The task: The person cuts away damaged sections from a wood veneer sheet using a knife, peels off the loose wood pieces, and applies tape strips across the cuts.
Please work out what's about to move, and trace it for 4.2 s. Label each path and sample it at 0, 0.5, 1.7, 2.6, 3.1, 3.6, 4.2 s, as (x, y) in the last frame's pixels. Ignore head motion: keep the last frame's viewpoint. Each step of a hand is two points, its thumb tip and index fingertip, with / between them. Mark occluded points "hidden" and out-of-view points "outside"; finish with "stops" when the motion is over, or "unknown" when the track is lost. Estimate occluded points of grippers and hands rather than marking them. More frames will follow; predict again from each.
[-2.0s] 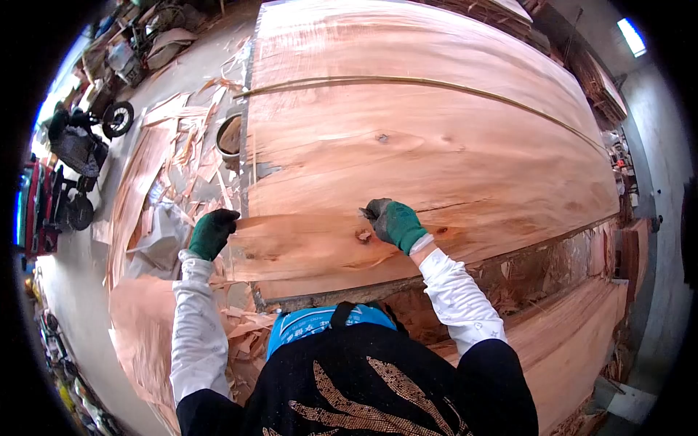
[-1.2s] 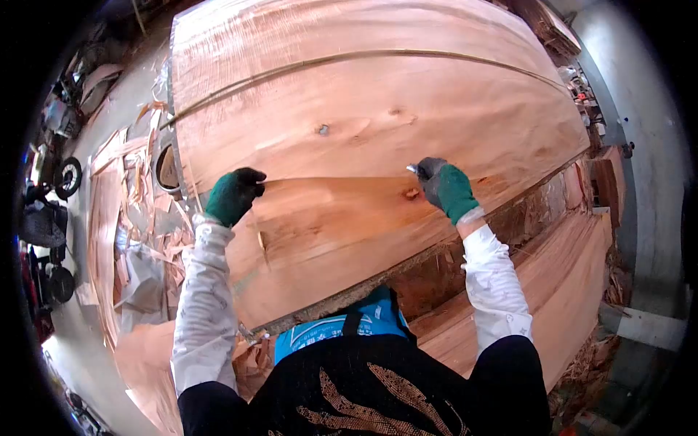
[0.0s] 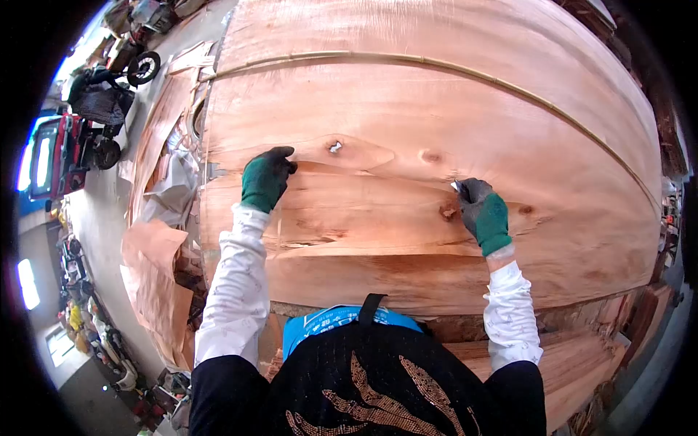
wood veneer patch piece: (376, 211) (381, 223) (386, 188) (387, 180) (387, 172) (399, 172) (409, 195)
black utility knife: (459, 187) (464, 206) (462, 202) (391, 161) (329, 136) (500, 217) (465, 226)
left hand: (283, 165)/(291, 151) (272, 199)/(283, 179) (326, 190)/(317, 167) (319, 150)/(315, 131) (315, 150)/(310, 130) (344, 177)/(338, 148) (348, 226)/(356, 224)
right hand: (462, 193)/(461, 184) (469, 214)/(465, 201) (466, 209)/(462, 197) (399, 177)/(389, 151) (332, 151)/(330, 133) (484, 224)/(489, 212) (468, 235)/(467, 221)

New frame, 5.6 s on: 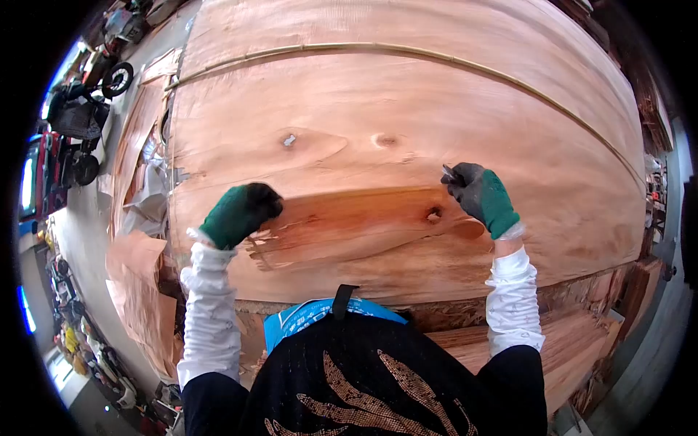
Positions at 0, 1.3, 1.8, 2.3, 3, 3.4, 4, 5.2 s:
wood veneer patch piece: (365, 223) (379, 195) (379, 193) (368, 194) (388, 189) (382, 195) (372, 193) (382, 193)
black utility knife: (450, 173) (466, 146) (477, 148) (403, 159) (319, 173) (424, 168) (381, 130) (499, 168)
left hand: (279, 208)/(276, 204) (286, 170)/(280, 159) (281, 178)/(271, 155) (310, 185)/(299, 161) (309, 186)/(301, 148) (316, 187)/(320, 160) stops
right hand: (450, 182)/(452, 178) (471, 152)/(473, 150) (474, 152)/(473, 138) (407, 169)/(404, 152) (327, 174)/(324, 169) (407, 174)/(403, 174) (358, 135)/(342, 132) (470, 166)/(465, 156)

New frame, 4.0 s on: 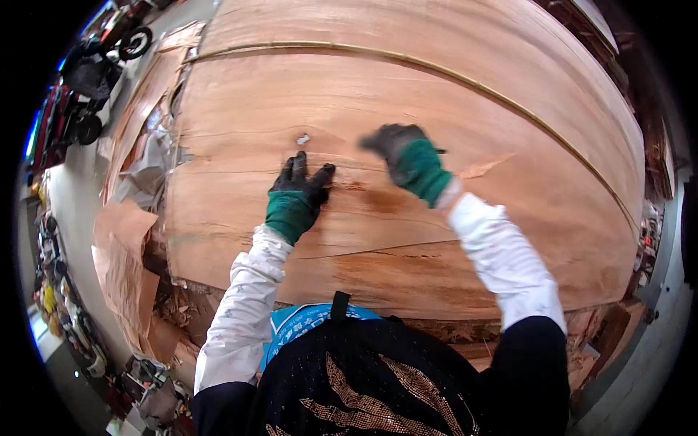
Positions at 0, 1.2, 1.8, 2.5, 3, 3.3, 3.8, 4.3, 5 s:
wood veneer patch piece: (382, 207) (392, 209) (369, 218) (328, 252) (313, 257) (229, 276) (214, 278) (256, 252) (272, 230)
black utility knife: (404, 147) (508, 202) (413, 197) (393, 186) (405, 189) (394, 179) (295, 255) (356, 237) (405, 241)
left hand: (321, 194)/(329, 166) (324, 193)/(332, 167) (348, 255)/(349, 209) (282, 222)/(278, 207) (283, 216)/(280, 205) (165, 258)/(166, 249) (148, 262)/(152, 256) (189, 201)/(192, 198) (204, 174)/(204, 172)
right hand: (380, 149)/(364, 142) (480, 195)/(477, 184) (395, 188)/(395, 177) (390, 186)/(397, 174) (380, 184)/(389, 175) (379, 175)/(383, 157) (291, 275)/(291, 248) (347, 260)/(352, 255) (397, 256)/(396, 249)

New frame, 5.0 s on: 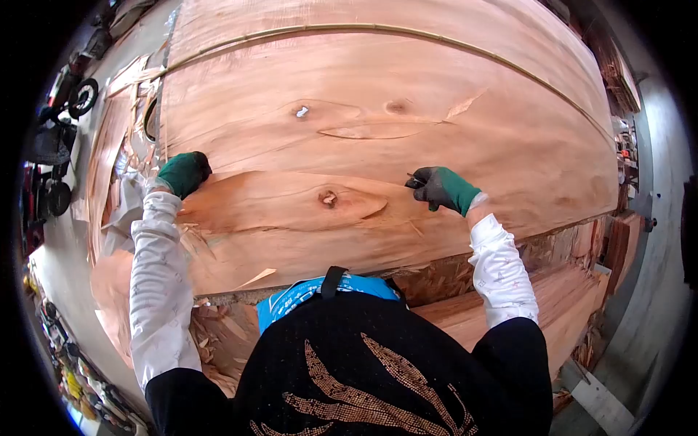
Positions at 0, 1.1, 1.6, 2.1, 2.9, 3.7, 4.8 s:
wood veneer patch piece: (289, 204) (245, 135) (231, 136) (227, 133) (222, 133) (227, 137) (164, 195)
black utility knife: (417, 179) (323, 96) (317, 101) (299, 118) (317, 81) (349, 107) (333, 97)
left hand: (203, 173)/(202, 172) (258, 129)/(260, 109) (294, 138)/(280, 106) (295, 137)/(275, 95) (292, 139)/(293, 110) (293, 138)/(295, 110) (163, 194)/(164, 194)
right hand: (414, 193)/(410, 189) (327, 112)/(330, 106) (314, 110)/(309, 89) (304, 128)/(302, 120) (302, 89)/(290, 93) (346, 111)/(336, 108) (316, 115)/(311, 112)

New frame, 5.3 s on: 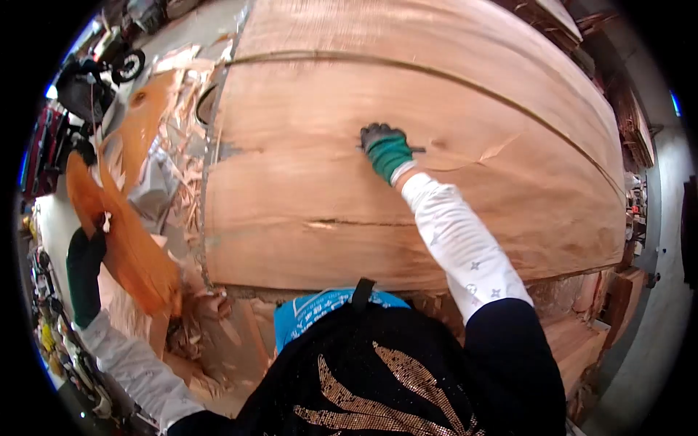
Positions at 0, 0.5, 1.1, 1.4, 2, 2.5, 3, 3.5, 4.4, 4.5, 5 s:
wood veneer patch piece: (129, 249) (122, 245) (101, 188) (152, 191) (233, 211) (227, 226) (220, 206) (234, 146) stops
black utility knife: (393, 148) (342, 125) (166, 221) (185, 263) (256, 263) (276, 268) (282, 248) (281, 187) (237, 143) (222, 131) (255, 134)
left hand: (96, 235)/(98, 224) (55, 249)/(53, 231) (84, 187)/(94, 171) (131, 178)/(148, 162) (191, 188)/(207, 188) (185, 215)/(191, 209) (176, 198)/(185, 192) (192, 129)/(196, 116) (217, 169)/(218, 140) stops
right hand: (364, 143)/(368, 137) (348, 136)/(332, 121) (138, 234)/(135, 195) (156, 239)/(154, 206) (264, 228)/(266, 234) (278, 236)/(282, 240) (289, 215)/(293, 217) (288, 152)/(295, 155) (236, 146)/(235, 135) (220, 134)/(220, 125) (236, 132)/(235, 130)

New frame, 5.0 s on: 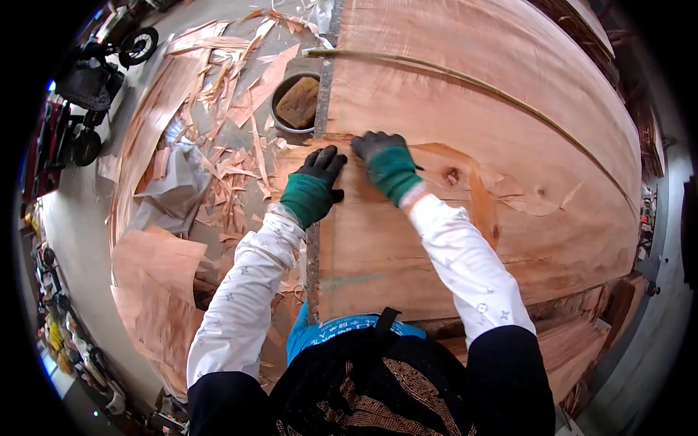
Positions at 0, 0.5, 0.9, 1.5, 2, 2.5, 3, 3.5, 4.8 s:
wood veneer patch piece: (360, 172) (365, 170) (368, 171) (374, 175) (373, 165) (356, 185) (355, 177) (360, 173) (324, 169)
black utility knife: (393, 159) (396, 203) (365, 200) (446, 160) (456, 154) (483, 230) (442, 236) (405, 242) (372, 168)
narrow veneer offcut: hidden hidden hidden (485, 225) (435, 151) (427, 202) (517, 354) hidden hidden
left hand: (338, 195)/(342, 157) (330, 187)/(343, 159) (327, 189)/(344, 158) (329, 191)/(344, 158) (329, 192)/(343, 158) (329, 190)/(344, 157) (330, 184)/(341, 155) (336, 187)/(342, 155) (322, 44)/(329, 33)
right hand: (365, 151)/(361, 148) (373, 201)/(358, 194) (345, 206)/(331, 202) (426, 177)/(417, 176) (443, 160)/(456, 133) (445, 220)/(454, 221) (523, 368)/(528, 363) (394, 229)/(405, 202) (363, 196)/(366, 173)

